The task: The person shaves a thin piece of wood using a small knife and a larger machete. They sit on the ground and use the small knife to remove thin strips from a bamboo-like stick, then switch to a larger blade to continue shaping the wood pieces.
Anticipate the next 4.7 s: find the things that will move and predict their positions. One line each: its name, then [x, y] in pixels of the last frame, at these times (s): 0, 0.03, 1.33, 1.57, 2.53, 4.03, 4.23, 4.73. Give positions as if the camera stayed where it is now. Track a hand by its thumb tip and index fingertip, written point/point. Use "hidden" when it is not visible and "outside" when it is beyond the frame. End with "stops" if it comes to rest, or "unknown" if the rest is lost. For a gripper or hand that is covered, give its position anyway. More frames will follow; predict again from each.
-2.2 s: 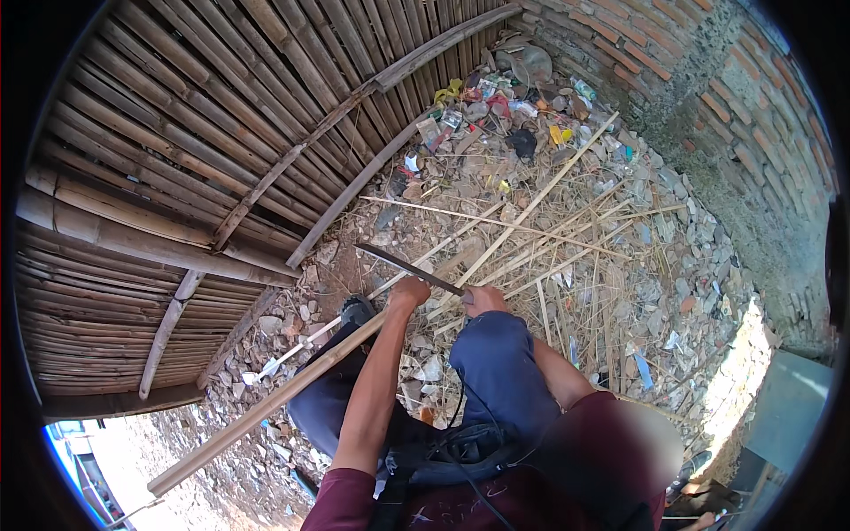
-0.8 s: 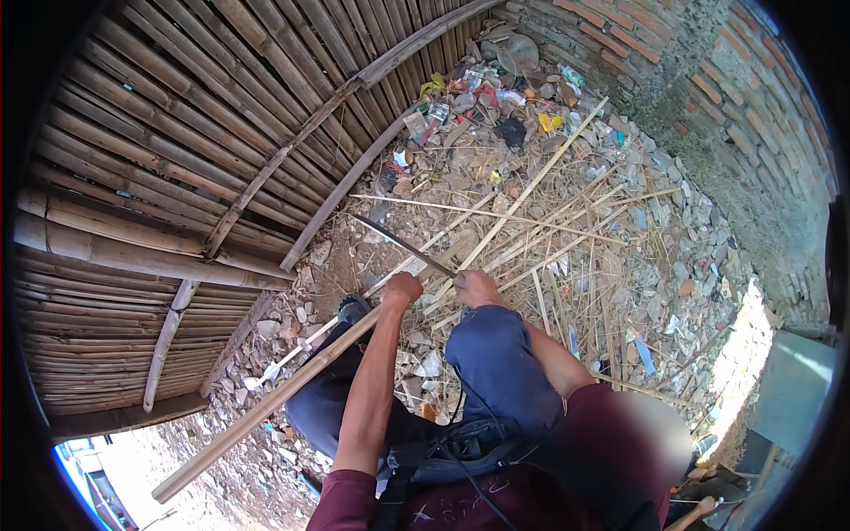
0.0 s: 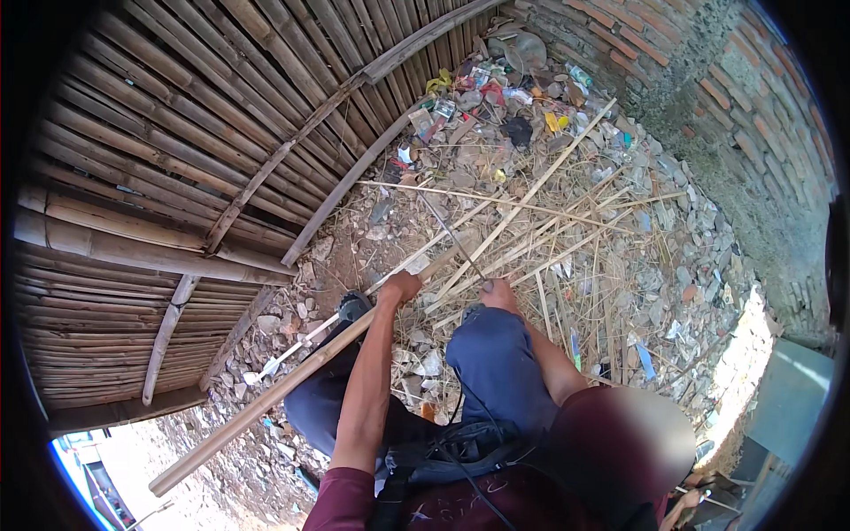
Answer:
machete with a long dark blade: [460, 247] [469, 259] [420, 251] [467, 253] [474, 259] [482, 253] stops
right hand: [483, 288]/[484, 286] [485, 290]/[486, 287] [461, 285]/[464, 281] [486, 287]/[488, 283] [487, 286]/[489, 286] [495, 298]/[496, 300] [495, 288]/[499, 287] [498, 296]/[503, 293]

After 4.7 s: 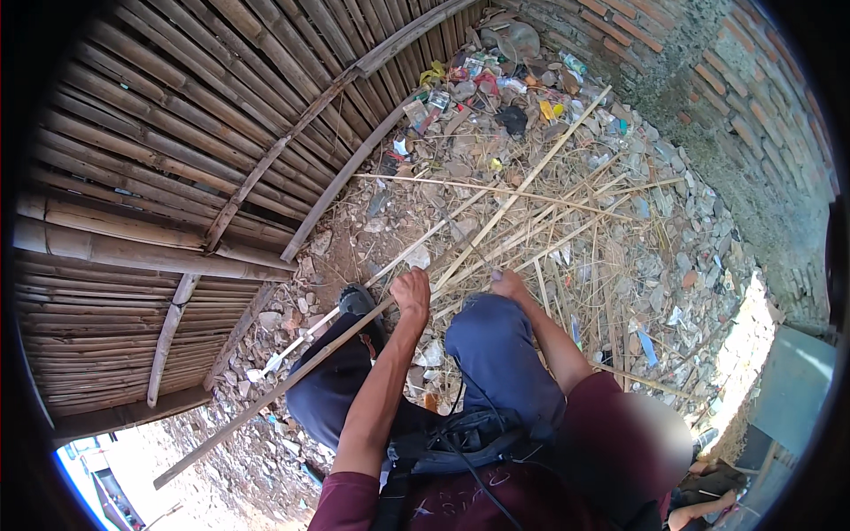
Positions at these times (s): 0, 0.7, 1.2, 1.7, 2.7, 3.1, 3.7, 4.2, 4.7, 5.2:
machete with a long dark blade: [482, 250] [428, 253] [448, 243] [457, 224] [542, 144] [463, 195] [477, 166] [544, 217] [511, 250] [473, 256]
long flat bamboo strip: [332, 346] [328, 355] [330, 344] [328, 338] [363, 320] [371, 341] [361, 366] [321, 345] [335, 314] [328, 349]
left hand: [420, 280]/[418, 283] [415, 281]/[414, 282] [416, 278]/[415, 279] [417, 264]/[407, 271] [415, 276]/[395, 293] [417, 280]/[402, 312] [394, 296]/[386, 329] [383, 259]/[371, 297] [420, 250]/[404, 254] [430, 271]/[414, 271]
right hand: [497, 287]/[502, 284] [478, 283]/[480, 282] [490, 284]/[493, 282] [495, 268]/[497, 265] [551, 218]/[550, 215] [540, 237]/[538, 226] [548, 224]/[548, 221] [538, 268]/[540, 272] [513, 284]/[519, 284] [486, 294]/[490, 293]

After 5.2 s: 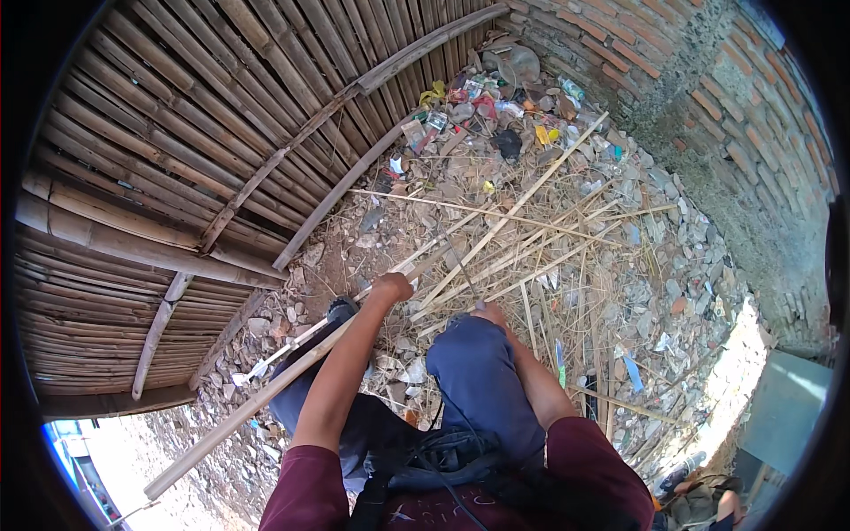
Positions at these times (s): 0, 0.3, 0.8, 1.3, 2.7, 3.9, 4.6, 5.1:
machete with a long dark blade: [466, 276] [467, 276] [467, 282] [471, 254] [457, 248] [452, 258] [470, 187] [387, 250]
long flat bamboo strip: [316, 353] [307, 352] [317, 357] [317, 353] [318, 353] [310, 355] [342, 331] [346, 379]
left hand: [422, 287]/[407, 286] [416, 292]/[402, 291] [415, 298]/[401, 298] [416, 293]/[398, 306] [419, 288]/[405, 295] [418, 289]/[406, 291] [386, 291]/[365, 293] [367, 356]/[362, 360]
right hand: [476, 314]/[480, 313] [480, 316]/[483, 315] [477, 311]/[483, 308] [475, 297]/[480, 299] [472, 295]/[476, 295] [483, 301]/[490, 298] [507, 248]/[511, 243] [492, 279]/[485, 260]

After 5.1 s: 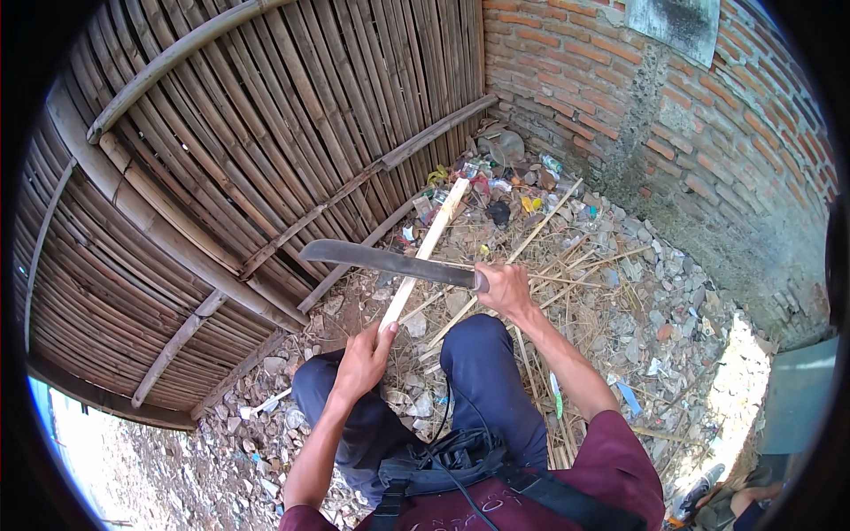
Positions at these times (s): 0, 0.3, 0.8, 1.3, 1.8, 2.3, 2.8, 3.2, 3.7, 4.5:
machete with a long dark blade: [405, 265] [465, 185] [513, 201] [408, 263] [430, 229] [474, 263] [472, 312] [472, 310] [474, 315] [467, 309]
long flat bamboo strip: [373, 350] [378, 363] [368, 361] [388, 366] [378, 360] [317, 352] [341, 371] [362, 386] [368, 383] [377, 393]
left hand: [393, 326]/[386, 340] [391, 349]/[386, 359] [385, 350]/[380, 359] [401, 361]/[397, 365] [389, 350]/[379, 357] [396, 299]/[393, 297] [428, 321]/[423, 321] [431, 326]/[428, 326] [432, 326]/[428, 327] [433, 335]/[430, 335]
right hand: [483, 286]/[477, 271] [506, 245]/[505, 238] [524, 269]/[529, 273] [488, 281]/[486, 275] [486, 276]/[482, 270] [483, 306]/[489, 311] [475, 336]/[481, 340] [475, 335]/[481, 339] [477, 339]/[484, 343] [480, 344]/[483, 350]

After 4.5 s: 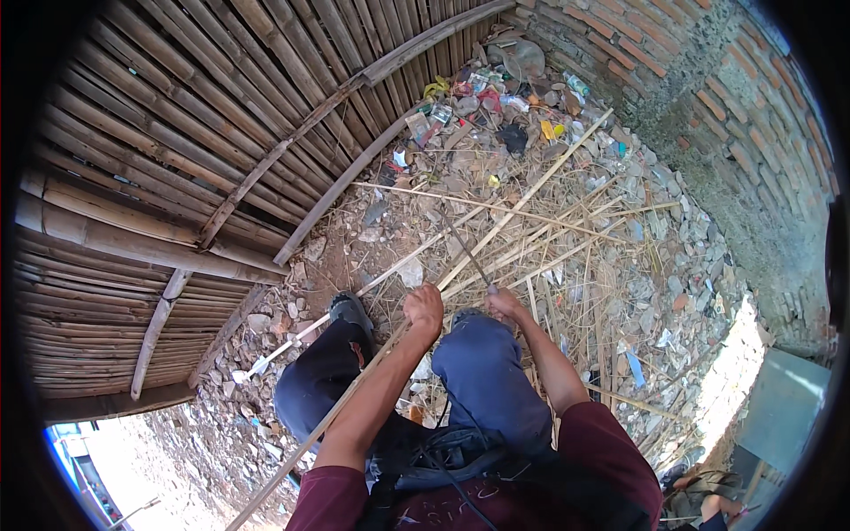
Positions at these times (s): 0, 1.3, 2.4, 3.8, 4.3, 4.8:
machete with a long dark blade: [470, 256] [472, 274] [468, 195] [443, 179] [494, 137] [539, 188]
long flat bamboo strip: [368, 370] [371, 367] [368, 364] [362, 368] [362, 392] [347, 391]
left hand: [430, 298]/[427, 297] [429, 295]/[427, 296] [401, 325]/[389, 326] [382, 352]/[369, 353] [380, 382]/[370, 380] [366, 371]/[356, 396]
right hand: [484, 300]/[488, 307] [483, 301]/[490, 304] [518, 243]/[519, 245] [490, 267]/[494, 268] [527, 219]/[527, 216] [540, 261]/[545, 267]

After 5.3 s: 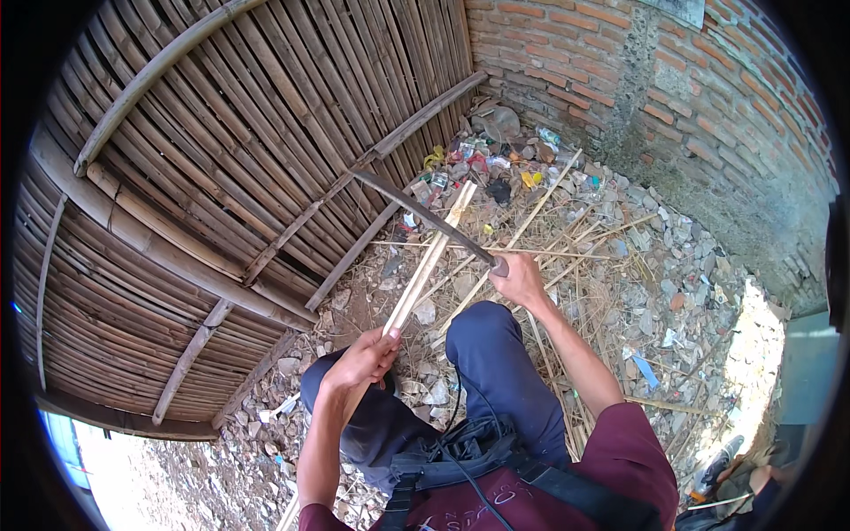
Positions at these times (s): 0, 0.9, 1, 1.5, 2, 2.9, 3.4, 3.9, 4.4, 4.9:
machete with a long dark blade: [437, 223] [483, 279] [483, 281] [463, 265] [470, 288] [469, 286] [474, 278] [466, 301] [472, 294] [474, 242]
long flat bamboo strip: [381, 348] [346, 354] [344, 355] [346, 366] [348, 364] [357, 363] [344, 366] stops
left hand: [396, 328]/[386, 353] [421, 306]/[412, 317] [422, 309]/[412, 320] [424, 318]/[415, 322] [424, 316]/[416, 319] [424, 316]/[422, 319] [407, 320]/[404, 321] [411, 321]/[407, 325] [426, 312]/[414, 319] [426, 318]/[413, 324]
right hand: [495, 272]/[498, 272] [487, 300]/[496, 305] [486, 307]/[495, 311] [475, 301]/[483, 307] [483, 325]/[485, 329] [486, 321]/[492, 327] [487, 318]/[492, 324] [482, 330]/[489, 335] [484, 332]/[488, 336] [485, 295]/[489, 300]

